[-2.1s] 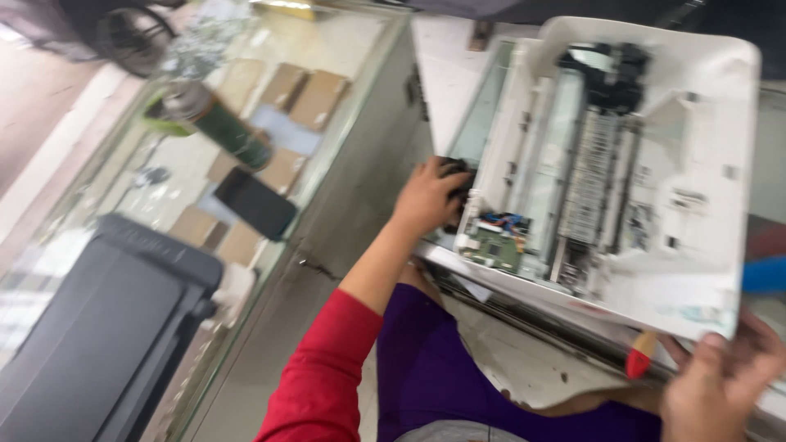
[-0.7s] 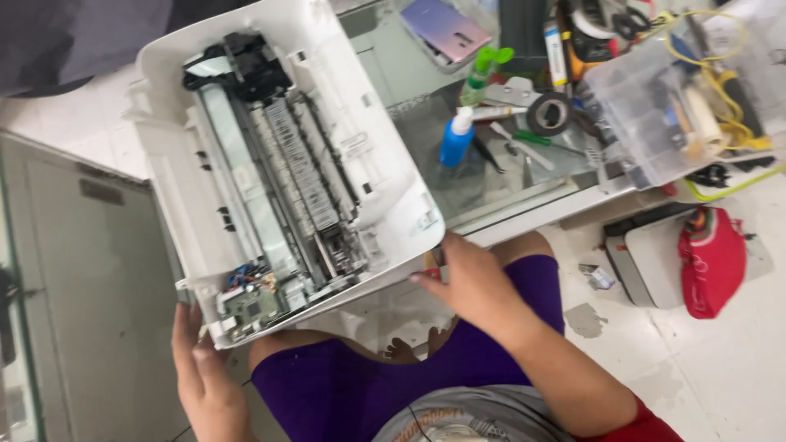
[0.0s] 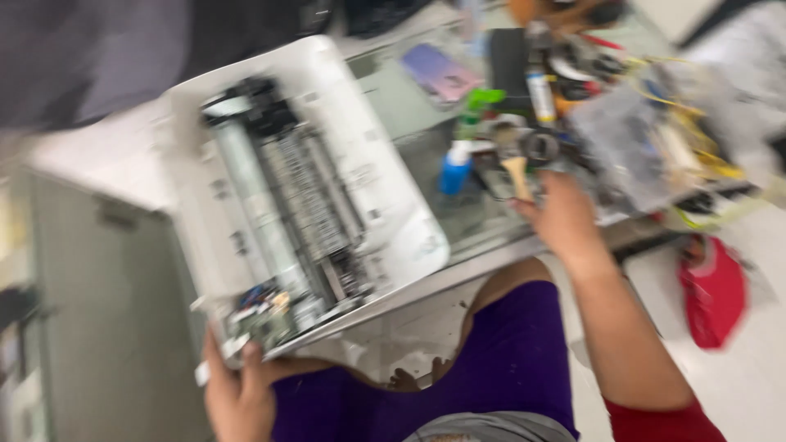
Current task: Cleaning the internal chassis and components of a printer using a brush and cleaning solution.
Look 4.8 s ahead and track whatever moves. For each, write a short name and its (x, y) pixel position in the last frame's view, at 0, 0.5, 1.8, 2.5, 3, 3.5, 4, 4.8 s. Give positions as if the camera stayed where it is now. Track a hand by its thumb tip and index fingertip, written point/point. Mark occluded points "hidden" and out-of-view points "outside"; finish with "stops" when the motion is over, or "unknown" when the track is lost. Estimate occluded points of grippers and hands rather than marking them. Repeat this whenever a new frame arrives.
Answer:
white open printer chassis: (301, 203) (295, 205) (291, 205) (293, 214) (282, 217) (306, 210) (315, 229) (315, 231)
wooden paintbrush with red handle tip: (517, 172) (461, 226) stops
blue spray bottle: (456, 169) (450, 167) (568, 193) stops
left hand: (247, 349)/(211, 324) (260, 358)/(243, 344) (245, 361)/(239, 347) (147, 313)/(167, 303) (213, 356)/(184, 336) (166, 343)/(183, 310) (156, 319)/(165, 281) (176, 381)/(168, 312)
right hand: (515, 200)/(532, 179) (460, 155)/(491, 133) (483, 242)/(482, 210) (353, 362)/(361, 309) (427, 116)/(431, 89) (472, 158)/(466, 148) (489, 234)/(491, 221) (449, 194)/(435, 163)

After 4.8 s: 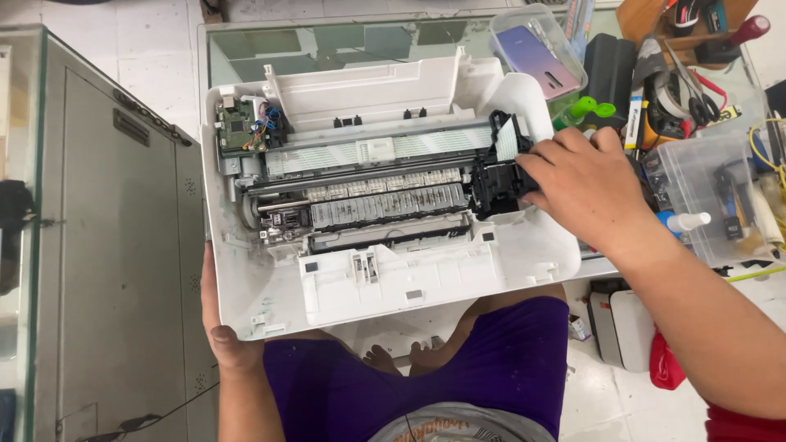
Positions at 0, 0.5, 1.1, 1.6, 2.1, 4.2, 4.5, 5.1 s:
white open printer chassis: (387, 203) (389, 201) (399, 198) (395, 197) (400, 195) (377, 199) (380, 197) (329, 201)
blue spray bottle: (673, 222) (673, 222) (673, 222) (673, 222) (673, 222) (673, 222) (673, 222) (649, 221)
left hand: (219, 332)/(209, 251) (227, 320)/(212, 249) (231, 324)/(214, 245) (223, 320)/(214, 251) (224, 323)/(215, 251) (195, 389)/(221, 325) (191, 313)/(221, 262) (187, 318)/(214, 286)
right hand: (528, 198)/(524, 162) (489, 201)/(478, 167) (386, 219)/(376, 185) (343, 213)/(314, 203) (308, 224)/(286, 208) (597, 214)/(559, 240) (603, 229)/(588, 233) (648, 241)/(683, 234)

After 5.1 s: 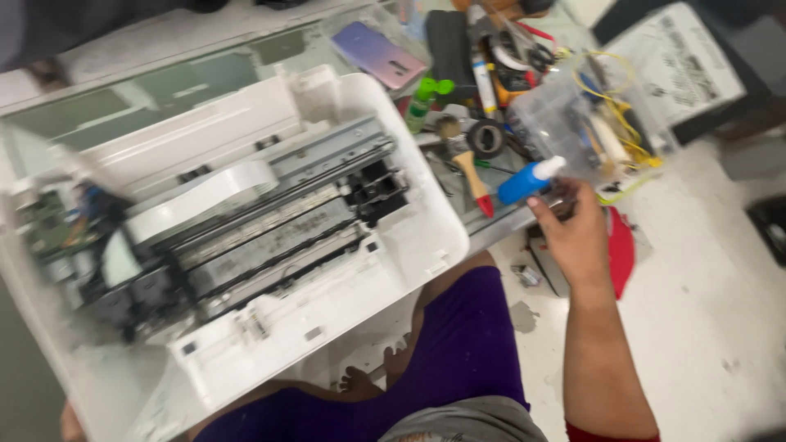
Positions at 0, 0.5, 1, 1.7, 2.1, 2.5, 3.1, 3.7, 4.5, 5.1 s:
white open printer chassis: (233, 252) (275, 244) (275, 244) (296, 219) (292, 234) (296, 240) (294, 240) (294, 239) (289, 239) (287, 235)
blue spray bottle: (528, 182) (510, 257) (334, 396) (297, 397) (272, 215) (283, 187) (295, 184) (317, 184) (362, 163) (331, 163)
left hand: outside/(118, 395) outside (327, 406)/(293, 336) (262, 382)/(273, 293) (301, 228)/(295, 147) (292, 195)/(306, 137) (300, 188)/(314, 144) (320, 192)/(334, 139) (356, 170)/(383, 116) (332, 173)/(347, 117)
right hand: (533, 200)/(560, 184) (498, 287)/(522, 234) (421, 422)/(390, 374) (448, 192)/(444, 200) (448, 200)/(444, 211) stops

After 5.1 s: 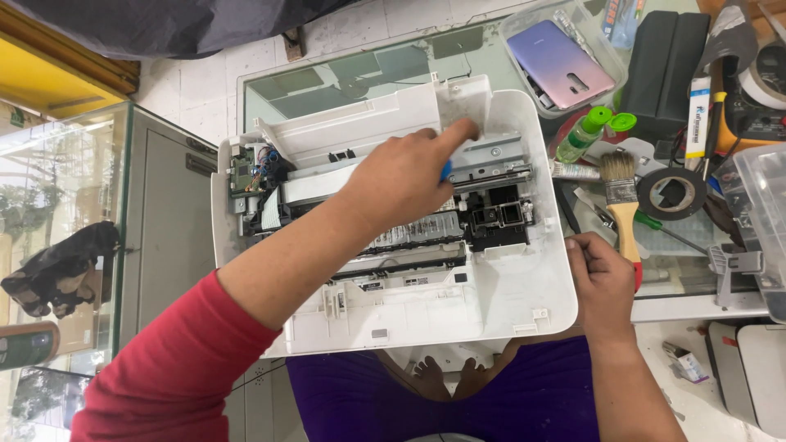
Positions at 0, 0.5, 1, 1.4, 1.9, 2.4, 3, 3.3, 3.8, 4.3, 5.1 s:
white open printer chassis: (395, 221) (400, 220) (400, 219) (400, 218) (398, 215) (397, 215) (388, 211) (371, 239) stops
wooden paintbrush with red handle tip: (623, 215) (623, 215) (623, 215) (623, 215) (623, 215) (623, 215) (623, 215) (623, 215) (623, 215) (623, 215) (630, 291)
blue spray bottle: (446, 169) (386, 181) (398, 215) (405, 208) (444, 192) (446, 187) (446, 179) (511, 368) (728, 301) (720, 262) (717, 262)
left hand: (439, 182)/(472, 129) (404, 189)/(403, 132) (401, 221)/(414, 176) (406, 214)/(422, 167) (439, 198)/(463, 155) (441, 197)/(467, 150) (446, 195)/(472, 139) (525, 394)/(500, 274) outside outside (541, 424)/outside
right hand: (572, 242)/(559, 252) (573, 243)/(562, 254) (573, 243)/(563, 256) (573, 242)/(563, 255) (573, 242)/(564, 256) (577, 241)/(563, 250) (581, 237)/(570, 242) (670, 379)/(584, 342) (689, 303)/(737, 297) (686, 279)/(768, 278) (612, 395)/(589, 397)

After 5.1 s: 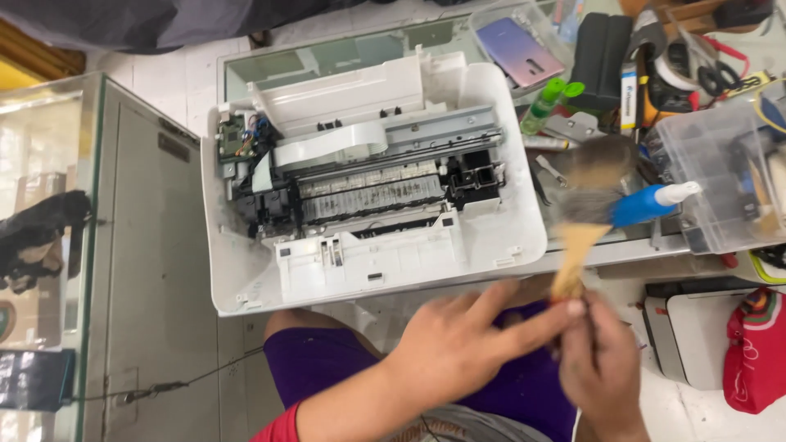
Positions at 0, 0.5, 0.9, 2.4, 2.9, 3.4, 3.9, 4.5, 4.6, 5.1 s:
wooden paintbrush with red handle tip: (582, 231) (367, 133) (467, 124) (463, 126) (470, 121) (445, 110) (409, 117) (403, 115) (404, 121) (395, 115)
left hand: (521, 321)/(567, 312) (396, 144)/(391, 129) (480, 128)/(487, 117) (488, 118)/(466, 125) (504, 113)/(499, 115) (464, 89)/(461, 104) (433, 86)/(425, 119) (424, 119)/(377, 122) (422, 124)/(376, 135) (421, 115)/(398, 131)
right hand: (574, 306)/(555, 314) (549, 214)/(543, 204) (524, 230)/(526, 210) (526, 232)/(525, 223) (528, 237)/(526, 222) (526, 231)/(527, 226) (528, 233)/(527, 227) (526, 236)/(526, 238) (527, 236)/(530, 246) (527, 235)/(536, 256)

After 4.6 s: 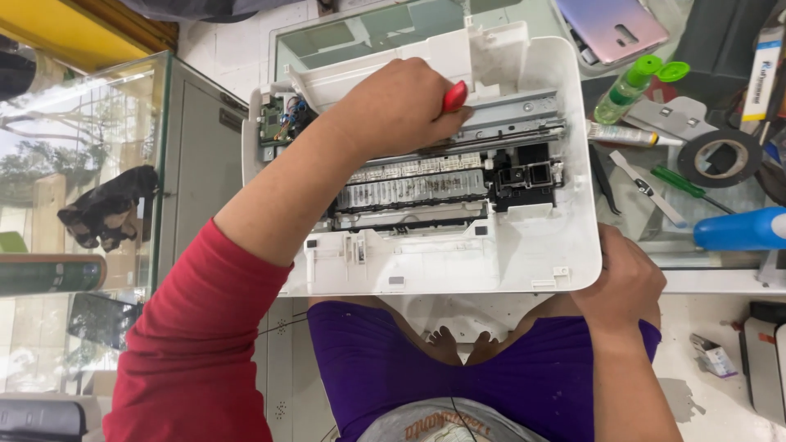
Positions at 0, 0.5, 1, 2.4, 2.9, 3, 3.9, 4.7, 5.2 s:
wooden paintbrush with red handle tip: (456, 101) (444, 96) (462, 96) (514, 86) (522, 76) (523, 75) (486, 86) (539, 168) (555, 175)
left hand: (469, 112)/(413, 125) (466, 104)/(439, 121) (481, 108)/(442, 117) (529, 63)/(518, 98) (535, 30)/(527, 72) (537, 37)/(534, 75) (484, 72)/(485, 90) (525, 185)/(547, 166) (535, 194)/(559, 174)
right hand: (591, 245)/(592, 257) (591, 243)/(598, 270) (589, 242)/(599, 269) (593, 244)/(591, 239) (590, 243)/(597, 257) (593, 243)/(595, 249) (593, 242)/(595, 254) (593, 239)/(592, 235) (605, 242)/(596, 233)

